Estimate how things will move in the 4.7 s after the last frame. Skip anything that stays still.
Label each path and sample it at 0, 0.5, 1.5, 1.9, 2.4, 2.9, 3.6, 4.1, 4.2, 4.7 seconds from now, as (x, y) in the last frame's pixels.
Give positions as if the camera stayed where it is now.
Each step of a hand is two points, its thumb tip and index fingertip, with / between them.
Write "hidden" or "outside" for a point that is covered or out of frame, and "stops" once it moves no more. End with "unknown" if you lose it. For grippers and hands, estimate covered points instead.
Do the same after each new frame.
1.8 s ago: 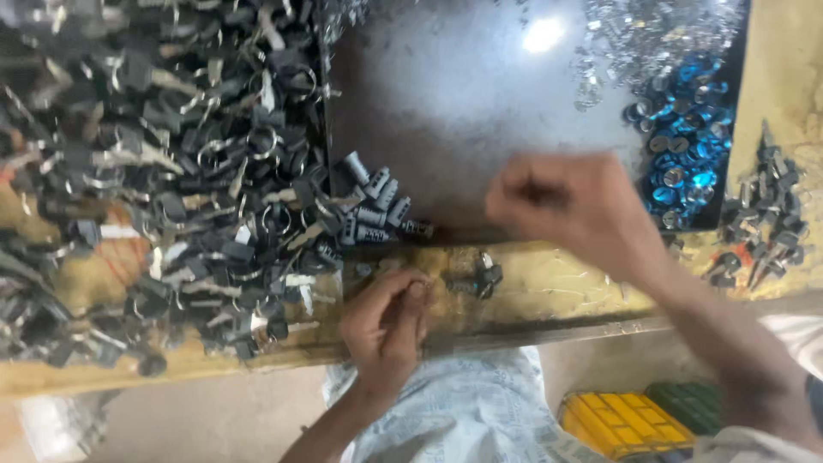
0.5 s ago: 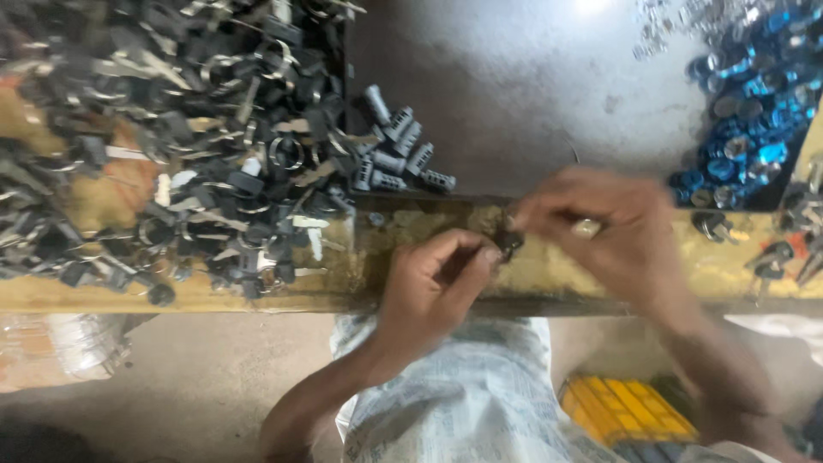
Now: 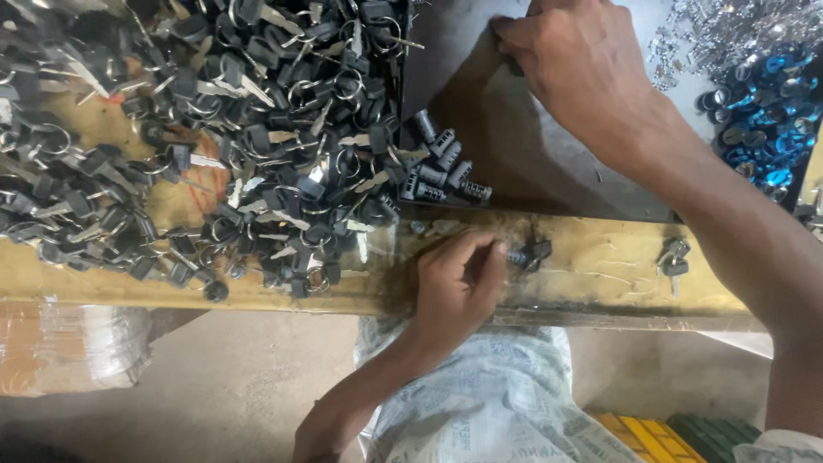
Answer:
grey slotted lock cylinder: (476, 190) (476, 190) (476, 190) (476, 190) (476, 190) (476, 190) (515, 249) (542, 290) (543, 288) (550, 279)
left hand: (502, 247)/(503, 246) (498, 259)/(498, 258) (546, 280)/(561, 277) (585, 300)/(601, 296) (541, 336)/(559, 345) (538, 320)/(550, 317) (448, 272)/(464, 282) (523, 281)/(532, 299) (525, 281)/(532, 292) (530, 272)/(532, 276)

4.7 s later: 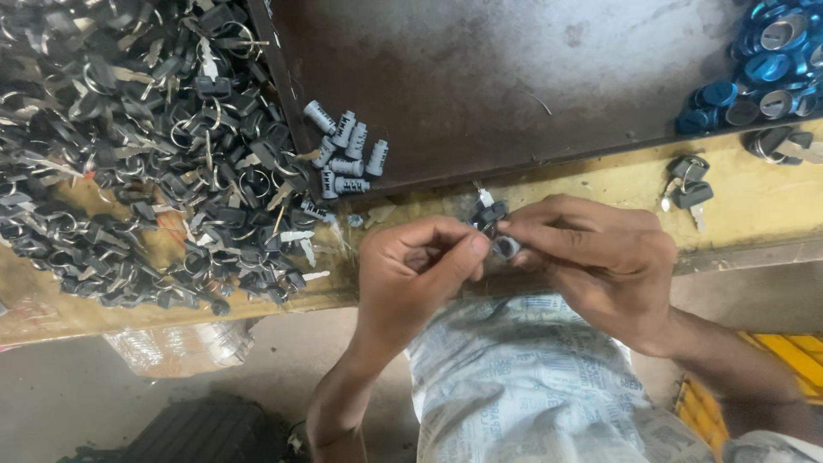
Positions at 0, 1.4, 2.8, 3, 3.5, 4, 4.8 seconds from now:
grey slotted lock cylinder: (505, 247) (475, 225) (420, 226) (422, 226) (451, 238) (500, 260) (505, 314)
round blue lock cap: hidden hidden (574, 75) (568, 79) (550, 89) (507, 250) hidden
left hand: (478, 245)/(484, 247) (466, 226)/(463, 214) (416, 224)/(407, 215) (420, 227)/(413, 219) (447, 241)/(445, 229) (485, 265)/(486, 258) (500, 306)/(510, 294)
right hand: (535, 248)/(511, 219) (510, 252)/(506, 231) (614, 51)/(614, 58) (583, 69)/(595, 57) (564, 80)/(576, 56) (525, 239)/(532, 230) (502, 318)/(513, 292)

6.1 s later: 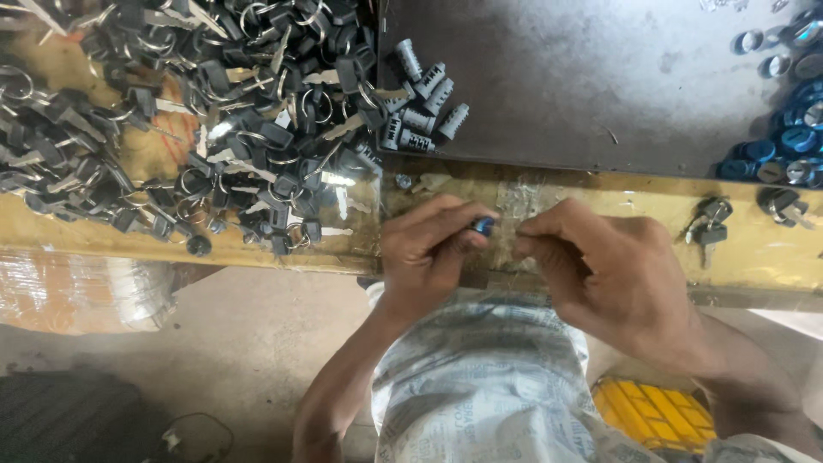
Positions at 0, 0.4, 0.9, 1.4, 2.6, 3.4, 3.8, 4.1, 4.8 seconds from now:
black-headed key bunch with blue-capped lock cylinder: hidden hidden (518, 231) (586, 201) hidden hidden hidden hidden hidden
grey slotted lock cylinder: (478, 229) (505, 239) (488, 225) hidden hidden hidden hidden hidden hidden
round blue lock cap: (485, 225) (509, 236) (494, 224) hidden hidden hidden hidden hidden hidden
left hand: (476, 226)/(490, 211) (488, 246)/(505, 228) (479, 226)/(484, 193) (473, 216)/(479, 196) (469, 216)/(478, 204) (486, 205)/(498, 203) (500, 222)/(509, 225) (527, 233)/(530, 236) (497, 211)/(504, 219)
right hand: (538, 242)/(533, 235) (552, 255)/(544, 237) (533, 241)/(520, 204) (604, 182)/(587, 162) (750, 8)/(751, 16) (643, 101)/(659, 81) (529, 186)/(544, 173) outside (585, 41)/(584, 46)

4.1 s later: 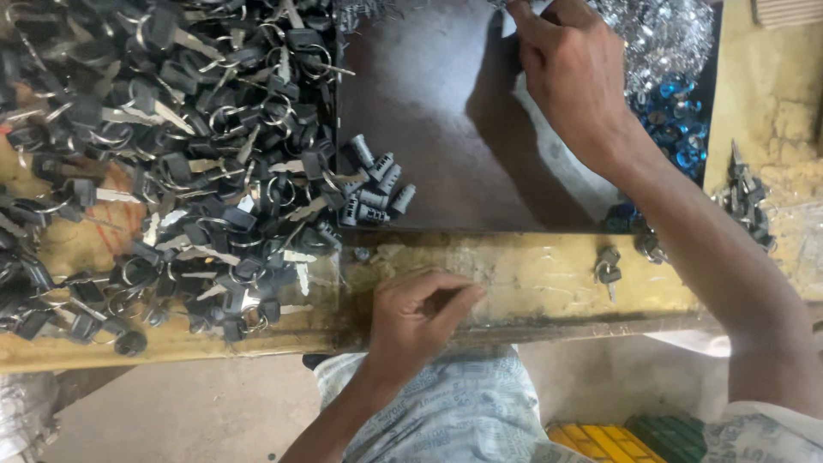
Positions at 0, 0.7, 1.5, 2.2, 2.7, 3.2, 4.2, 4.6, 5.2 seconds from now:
left hand: (474, 290)/(476, 292) (447, 273)/(453, 280) (463, 284)/(467, 285) (456, 274)/(461, 277) (454, 275)/(458, 277) (446, 273)/(451, 277) (482, 289)/(495, 291) (479, 286)/(488, 283) (415, 275)/(424, 273)
right hand: (516, 30)/(498, 10) (496, 136)/(495, 139) (489, 285)/(482, 288) (490, 100)/(492, 97) (428, 46)/(430, 46) unknown

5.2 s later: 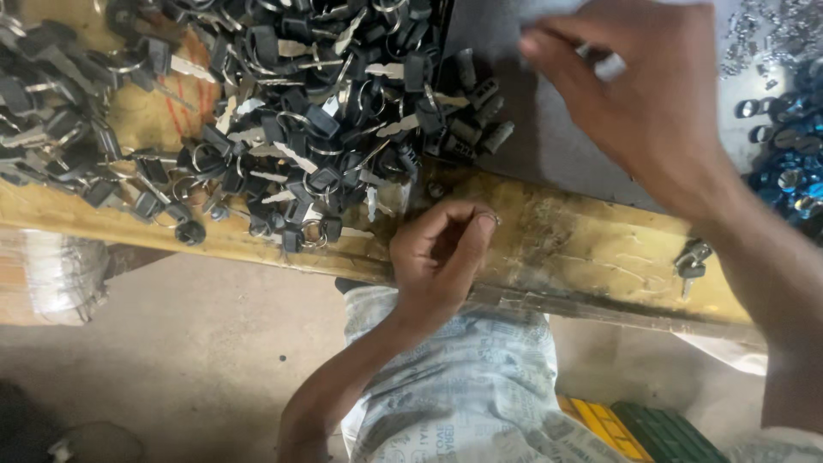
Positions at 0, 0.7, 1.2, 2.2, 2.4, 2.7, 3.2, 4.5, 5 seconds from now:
grey slotted lock cylinder: (465, 69) (537, 254) (556, 260) (547, 264) (549, 259) (546, 256) (534, 247) (551, 262) (537, 259)
round blue lock cap: hidden hidden hidden hidden hidden hidden (678, 139) (557, 261) (543, 259)
black-headed keys on a ring: (692, 261) (692, 261) (692, 261) (692, 261) (692, 261) (692, 261) hidden (698, 256) (651, 252)
left hand: (484, 225)/(494, 224) (509, 238)/(517, 253) (540, 253)/(536, 265) (554, 255)/(548, 251) (547, 255)/(546, 251) (543, 259)/(542, 250) (535, 249)/(531, 243) (563, 271)/(558, 258) (554, 270)/(543, 254)
right hand: (528, 95)/(529, 85) (558, 243)/(541, 227) (574, 259)/(562, 240) (551, 294)/(563, 279) (659, 201)/(657, 197) (704, 137)/(714, 142) (672, 155)/(678, 151) (668, 274)/(707, 261) (609, 264)/(644, 264)

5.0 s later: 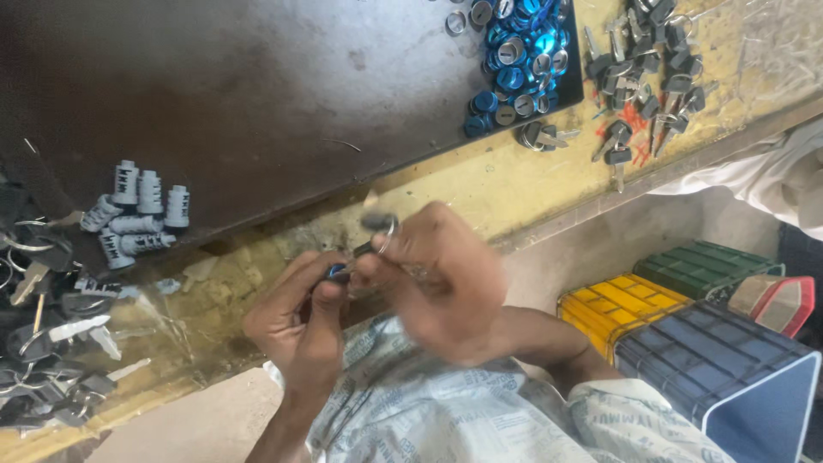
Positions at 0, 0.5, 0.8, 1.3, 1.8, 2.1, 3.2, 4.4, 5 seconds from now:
black-headed keys on a ring: (377, 233) (377, 252) (352, 249) hidden hidden hidden hidden hidden hidden
left hand: (343, 281)/(346, 260) (346, 271)/(352, 258) (344, 271)/(346, 252) (356, 265)/(393, 269) (360, 261)/(383, 297) (366, 258)/(388, 281) (356, 249)/(361, 245) (348, 272)/(345, 259) (327, 284)/(337, 275)
right hand: (368, 256)/(386, 243) (373, 258)/(389, 259) (356, 261)/(368, 262) (441, 13)/(429, 25) outside outside unknown

